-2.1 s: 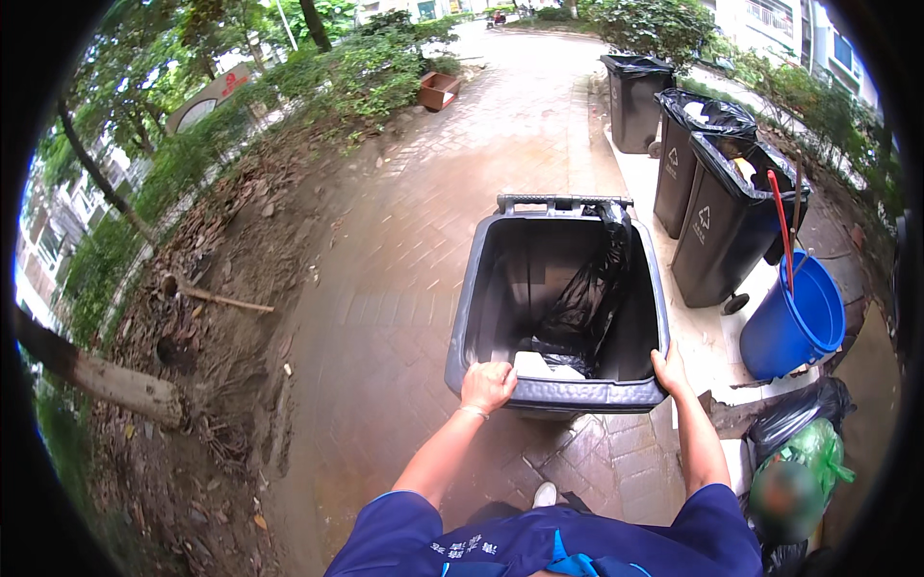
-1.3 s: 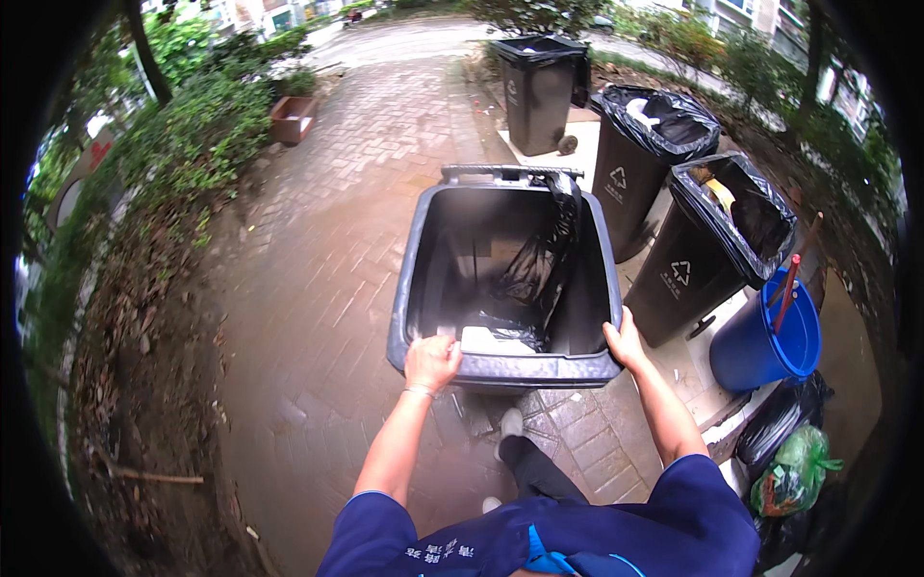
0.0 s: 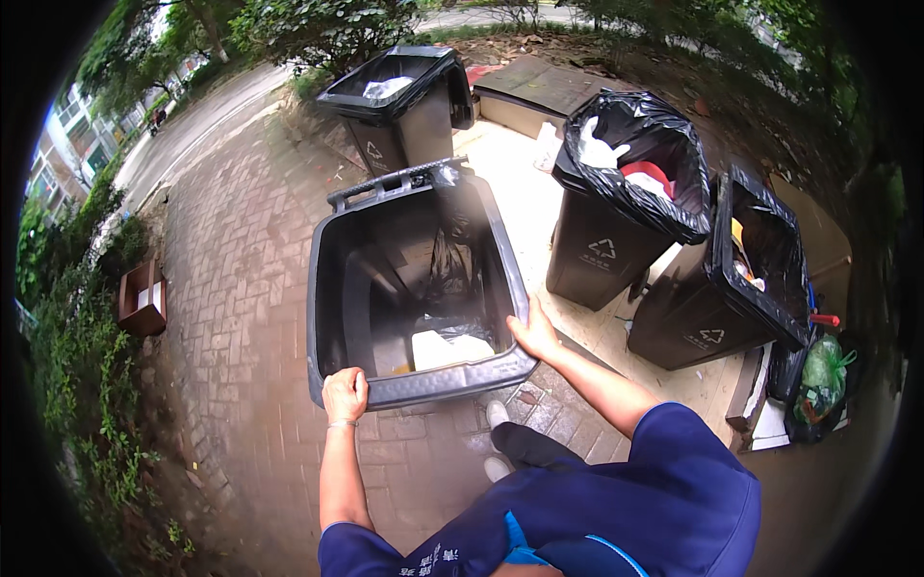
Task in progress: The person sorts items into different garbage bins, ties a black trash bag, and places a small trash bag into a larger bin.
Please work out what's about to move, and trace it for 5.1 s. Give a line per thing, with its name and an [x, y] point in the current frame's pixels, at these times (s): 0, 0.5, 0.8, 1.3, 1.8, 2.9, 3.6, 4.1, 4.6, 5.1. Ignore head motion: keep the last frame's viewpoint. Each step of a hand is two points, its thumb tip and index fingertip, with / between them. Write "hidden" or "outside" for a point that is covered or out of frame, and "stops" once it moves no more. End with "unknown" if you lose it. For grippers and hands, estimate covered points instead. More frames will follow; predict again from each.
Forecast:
unlined dark wheelie bin: [419, 288] [379, 274] [387, 277] [404, 242] stops
large black bin liner: [453, 252] [437, 225] [447, 230] [469, 189] [469, 189] hidden hidden hidden hidden hidden
yellow and white bag with clear plastic waste: [742, 252] [742, 252] [742, 252] [742, 252] [742, 252] [742, 252] [742, 252] [740, 249] [760, 231] [785, 177]
left hand: [361, 375]/[360, 375] [301, 324]/[303, 319] [297, 293]/[295, 291] [332, 242]/[329, 232] [561, 150]/[545, 143] [607, 167]/[608, 152] [592, 173]/[585, 163] [591, 173]/[586, 168] [599, 173]/[594, 168] [613, 179]/[609, 167]
right hand: [510, 318]/[529, 292] [434, 352]/[473, 316] [444, 383]/[449, 344] [620, 293]/[638, 274] [625, 244]/[628, 246] [739, 254]/[746, 248] [699, 286]/[703, 256] [707, 279]/[704, 267] [752, 255]/[750, 252] [805, 165]/[804, 159]

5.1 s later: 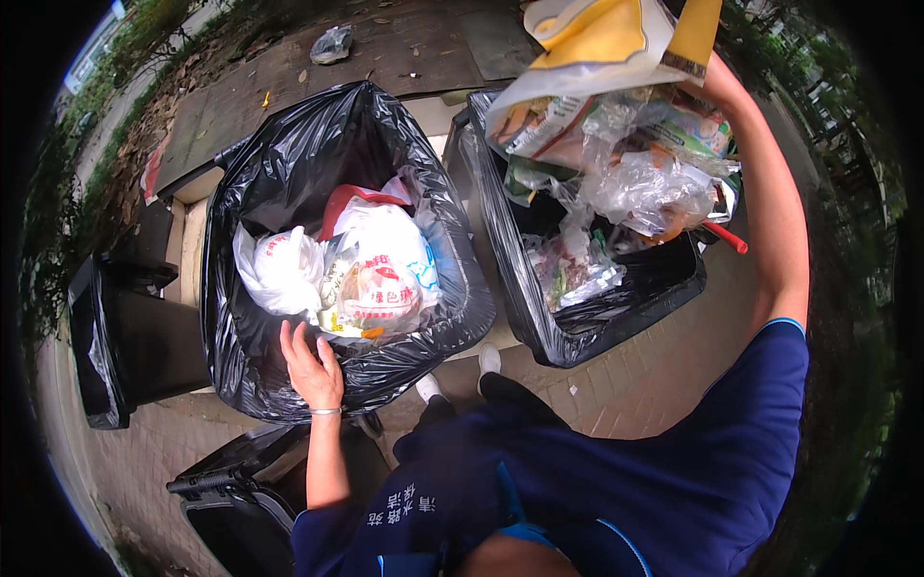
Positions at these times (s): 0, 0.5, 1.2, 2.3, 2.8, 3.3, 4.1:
yellow and white bag with clear plastic waste: [614, 123] [270, 217] [387, 241] [352, 272] [365, 264] [396, 276] [396, 276]
small black trash bag: hidden hidden [543, 189] [505, 245] [558, 208] [524, 91] [325, 237]
left hand: [317, 340]/[300, 325] [279, 324]/[194, 314] [364, 252]/[374, 238] [370, 290]/[373, 285] [378, 276]/[381, 269] [362, 289]/[360, 274] [380, 273]/[367, 268]
right hand: [653, 66]/[643, 50] [265, 139]/[256, 111] [567, 180]/[576, 140] [515, 274]/[529, 239] [574, 199]/[569, 186] [537, 62]/[525, 36] [550, 244]/[559, 215]

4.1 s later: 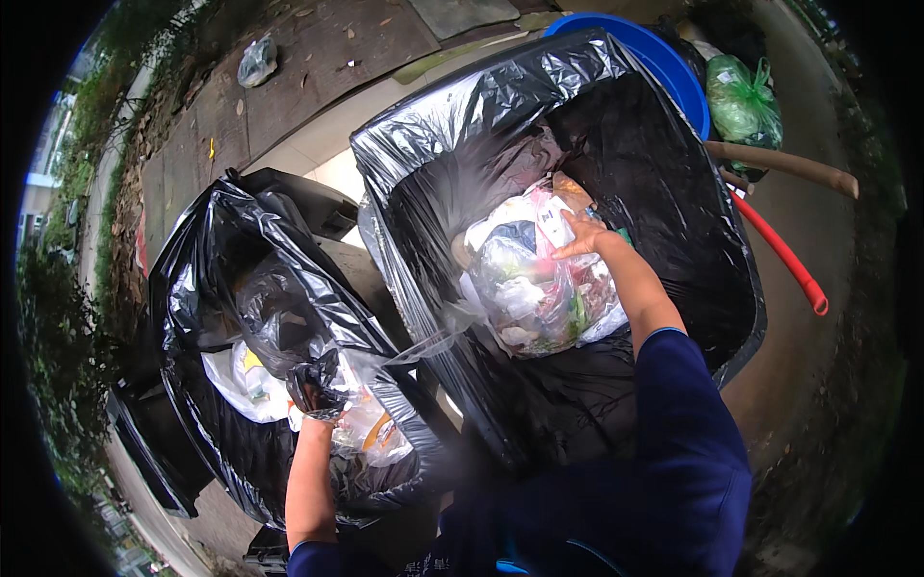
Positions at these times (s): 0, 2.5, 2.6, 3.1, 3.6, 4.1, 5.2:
small black trash bag: [289, 332] [267, 353] [253, 375] [248, 373] [255, 366] [232, 390] [299, 292]
bundle of grey cloth, white shoes and wrappers: [549, 224] [549, 224] [549, 224] [534, 244] [539, 263] [533, 247] [577, 299]
left hand: [349, 373]/[341, 356] [291, 390]/[267, 371] [283, 409]/[256, 392] [283, 430]/[254, 417] [284, 415]/[257, 403] [277, 444]/[247, 433] [330, 360]/[310, 336]
right hand: [557, 260]/[565, 210] [553, 249]/[537, 214] [537, 241]/[510, 210] [549, 266]/[551, 253] [555, 328]/[555, 324] [543, 248]/[517, 220] [688, 201]/[668, 184]

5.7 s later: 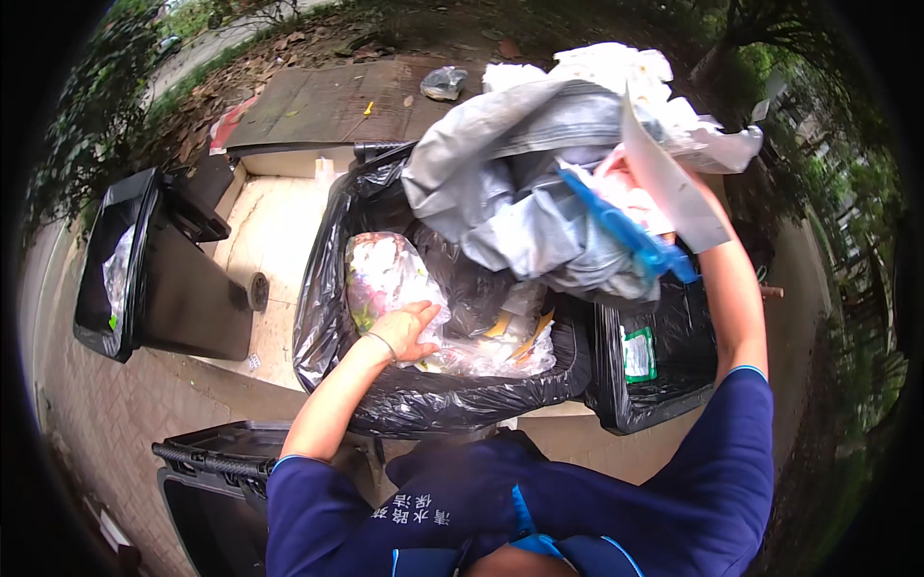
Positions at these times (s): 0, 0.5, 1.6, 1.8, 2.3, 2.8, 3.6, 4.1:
wheelie bin with black liner: [440, 303] [440, 303] [433, 295] [446, 292] [445, 364] [475, 477] [553, 572] [557, 563]
bundle of grey cloth, white shoes and wrappers: [570, 173] [418, 288] [430, 297] [439, 297] [437, 380] [468, 509] outside outside
left hand: [434, 347]/[437, 304] [319, 373]/[287, 342] [339, 383]/[346, 387] [339, 388]/[355, 387] [358, 486]/[369, 475] outside/[421, 572] outside outside
right hand: [645, 150]/[624, 145] [425, 290]/[430, 282] [565, 396]/[591, 378] [585, 374]/[564, 363] [587, 406]/[567, 397] [613, 503]/[593, 493] [648, 564]/[631, 557] [666, 541]/[650, 535]

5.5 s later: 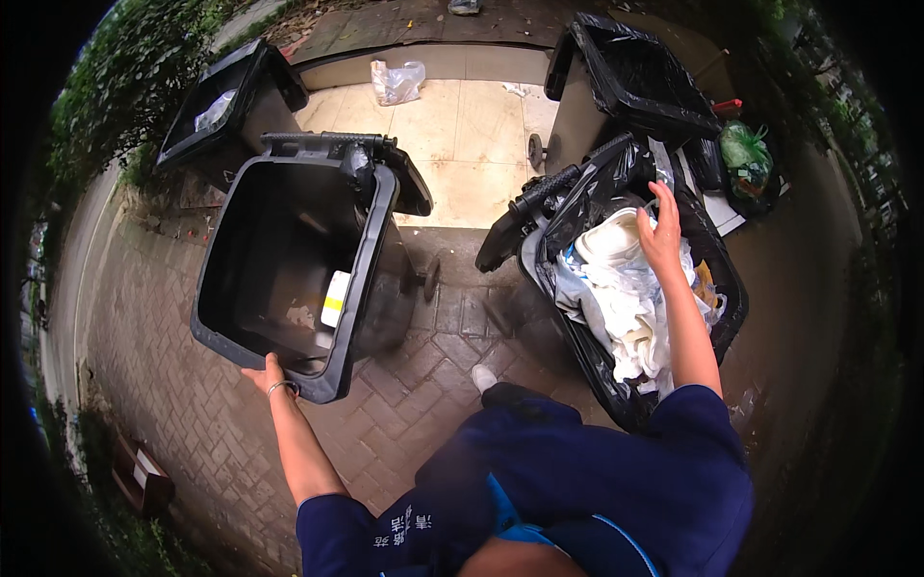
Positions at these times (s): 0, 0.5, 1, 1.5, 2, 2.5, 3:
unlined dark wheelie bin: [300, 267] [319, 274] [312, 271] [280, 272] stops
large black bin liner: [357, 180] [383, 229] [395, 211] [325, 207] [256, 265] [268, 251] [292, 230]
left hand: [275, 344]/[246, 361] [280, 356]/[259, 366] [298, 355]/[269, 375] [276, 334]/[229, 330] [254, 302]/[251, 282] [205, 280]/[207, 272] [199, 262]/[194, 255]
right hand: [648, 214]/[661, 189] [571, 195]/[591, 170] [398, 160]/[414, 159] [315, 273]/[325, 267] [275, 289]/[281, 282] [367, 184]/[368, 188] [504, 166]/[502, 166]

